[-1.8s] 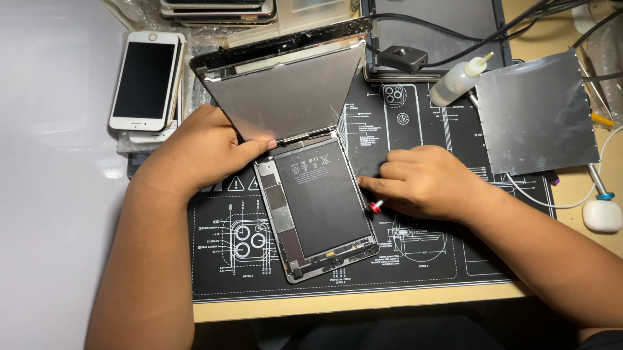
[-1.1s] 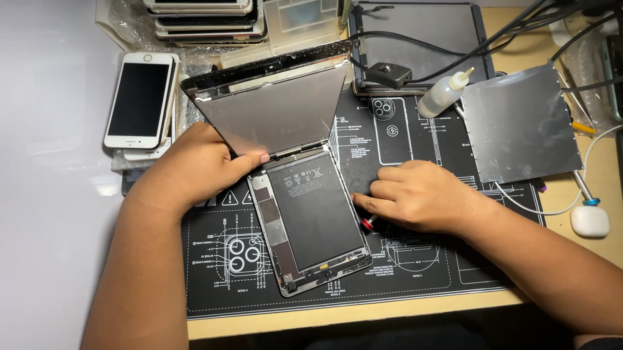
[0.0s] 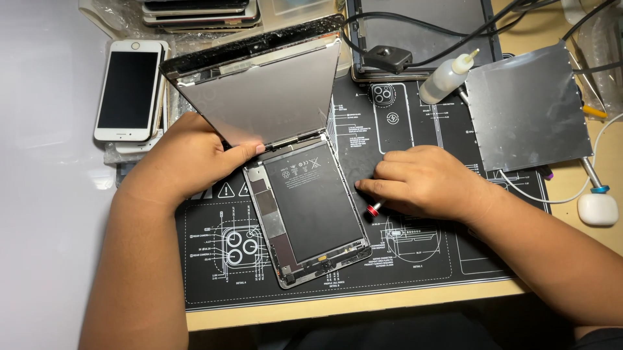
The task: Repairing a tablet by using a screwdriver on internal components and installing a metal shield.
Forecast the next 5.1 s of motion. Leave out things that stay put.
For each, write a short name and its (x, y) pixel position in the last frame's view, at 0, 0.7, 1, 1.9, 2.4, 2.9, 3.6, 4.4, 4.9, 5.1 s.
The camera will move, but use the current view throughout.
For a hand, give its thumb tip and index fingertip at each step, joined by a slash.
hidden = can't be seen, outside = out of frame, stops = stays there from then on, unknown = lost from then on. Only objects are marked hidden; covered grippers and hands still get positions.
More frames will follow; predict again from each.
silver screwdriver with red cap: (380, 204) (376, 207) (370, 216) (388, 190) (388, 207) (381, 215) (375, 219) (376, 223) (395, 189) (401, 178)
right hand: (373, 191)/(360, 183) (372, 190)/(355, 187) (370, 192)/(356, 190) (387, 182)/(380, 169) (379, 194)/(365, 181) (370, 193)/(349, 190) (369, 192)/(352, 190) (364, 202)/(357, 196) (374, 173)/(390, 169) (385, 164)/(383, 155)

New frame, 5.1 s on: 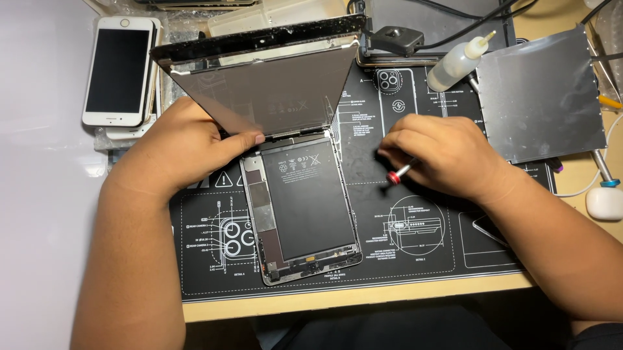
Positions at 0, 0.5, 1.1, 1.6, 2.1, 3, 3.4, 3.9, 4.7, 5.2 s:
silver screwdriver with red cap: (406, 168) (400, 162) (494, 159) (446, 132) (511, 94) (470, 86) (464, 89) (419, 103) stops
left hand: (259, 137)/(261, 122) (259, 136)/(262, 130) (258, 137)/(259, 125) (254, 138)/(256, 128) (256, 137)/(262, 127) (254, 138)/(261, 126) (255, 139)/(260, 132) (255, 138)/(259, 134) (255, 138)/(256, 130) (254, 138)/(256, 135)
right hand: (390, 154)/(387, 144) (403, 151)/(374, 137) (468, 126)/(441, 125) (418, 128)/(432, 116) (474, 96)/(590, 61) (454, 87)/(523, 48) (447, 95)/(513, 56) (406, 112)/(443, 68) (408, 107)/(447, 60) (407, 105)/(444, 58)

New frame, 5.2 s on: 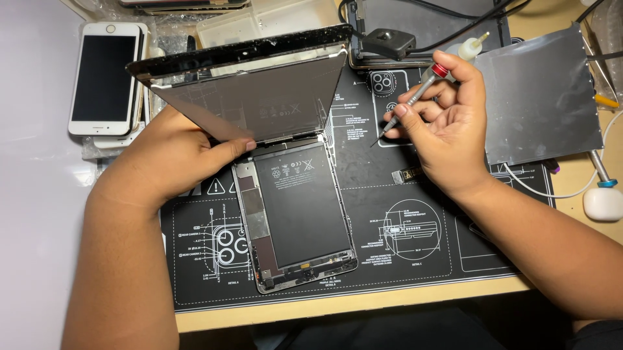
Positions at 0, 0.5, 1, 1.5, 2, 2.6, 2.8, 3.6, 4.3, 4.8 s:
silver screwdriver with red cap: (410, 103) (410, 107) (406, 107) (411, 116) (403, 198) (272, 161) (274, 159) (285, 170) (473, 111) (442, 101)
left hand: (246, 145)/(248, 141) (248, 145)/(249, 138) (248, 145)/(249, 133) (247, 145)/(247, 121) (254, 144)/(256, 133) (254, 143)/(241, 147) (257, 142)/(245, 137) (258, 139)/(240, 137) (258, 135)/(254, 133) (258, 141)/(258, 122)
right hand: (400, 108)/(437, 61) (396, 112)/(437, 63) (391, 114)/(431, 63) (396, 123)/(443, 77) (390, 199)/(429, 204) (275, 167)/(288, 141) (279, 163)/(288, 137) (291, 170)/(302, 150) (464, 107)/(498, 93) (446, 97)/(460, 82)

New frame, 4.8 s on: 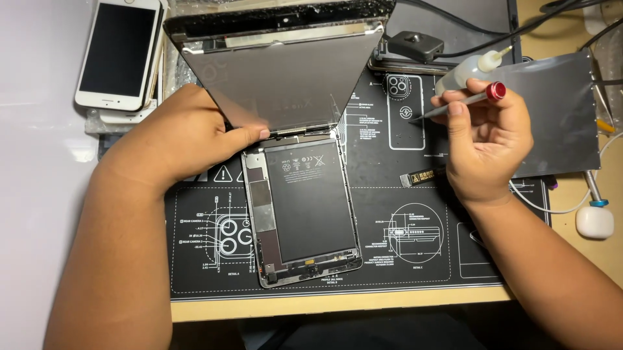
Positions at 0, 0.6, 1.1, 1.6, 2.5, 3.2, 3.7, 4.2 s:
silver screwdriver with red cap: (454, 106) (432, 134) (435, 151) (467, 154) (277, 234) (257, 214) (303, 274) (417, 169)
left hand: (266, 130)/(266, 111) (265, 128)/(263, 130) (267, 128)/(264, 130) (265, 129)/(263, 129) (264, 130)/(262, 124) (265, 131)/(261, 123) (262, 136)/(267, 119) (264, 129)/(260, 124)
right hand: (457, 102)/(473, 88) (423, 126)/(419, 128) (424, 136)/(417, 130) (455, 133)/(438, 119) (296, 212)/(268, 171) (283, 200)/(254, 155) (306, 230)/(284, 179) (405, 168)/(405, 146)

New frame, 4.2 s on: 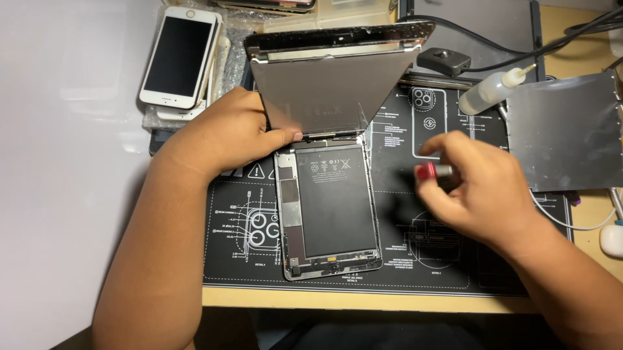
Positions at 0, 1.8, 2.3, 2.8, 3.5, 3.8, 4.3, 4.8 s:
opened tablet with attached display: (327, 162) (328, 164) (327, 163) (325, 163) (326, 163) (325, 162) (324, 155) (322, 150)
silver screwdriver with red cap: (443, 170) (491, 156) stops
thin metal shield plate: (567, 131) (565, 137) (544, 150) (511, 171) (431, 184) (442, 215) (352, 244) (344, 233)
left hand: (299, 131)/(293, 127) (300, 132)/(297, 130) (298, 132)/(293, 131) (297, 131)/(296, 130) (298, 129)/(290, 130) (297, 131)/(290, 130) (301, 131)/(276, 137) (301, 132)/(284, 132)
right hand: (427, 174)/(427, 154) (534, 129)/(549, 137) unknown

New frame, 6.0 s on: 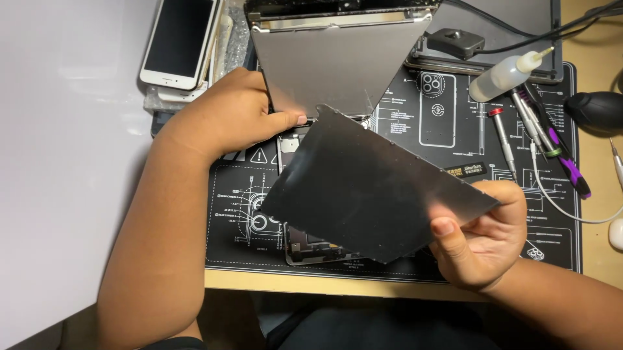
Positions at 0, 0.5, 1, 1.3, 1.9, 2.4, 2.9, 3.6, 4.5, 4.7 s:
opened tablet with attached display: (311, 122) (329, 150) (330, 150) (329, 149) (326, 138) stops
thin metal shield plate: (370, 190) (389, 207) (388, 266) (445, 296) (334, 225) (331, 192) (333, 194) (332, 193) (328, 188) (329, 186)
right hand: (441, 219)/(469, 200) (443, 230)/(478, 206) (451, 258)/(443, 237) (442, 248)/(408, 233) (371, 193)/(356, 179) (375, 171)/(353, 156) (378, 178)/(356, 156) (370, 189)/(357, 167) (395, 200)/(353, 167) (401, 201)/(359, 170)

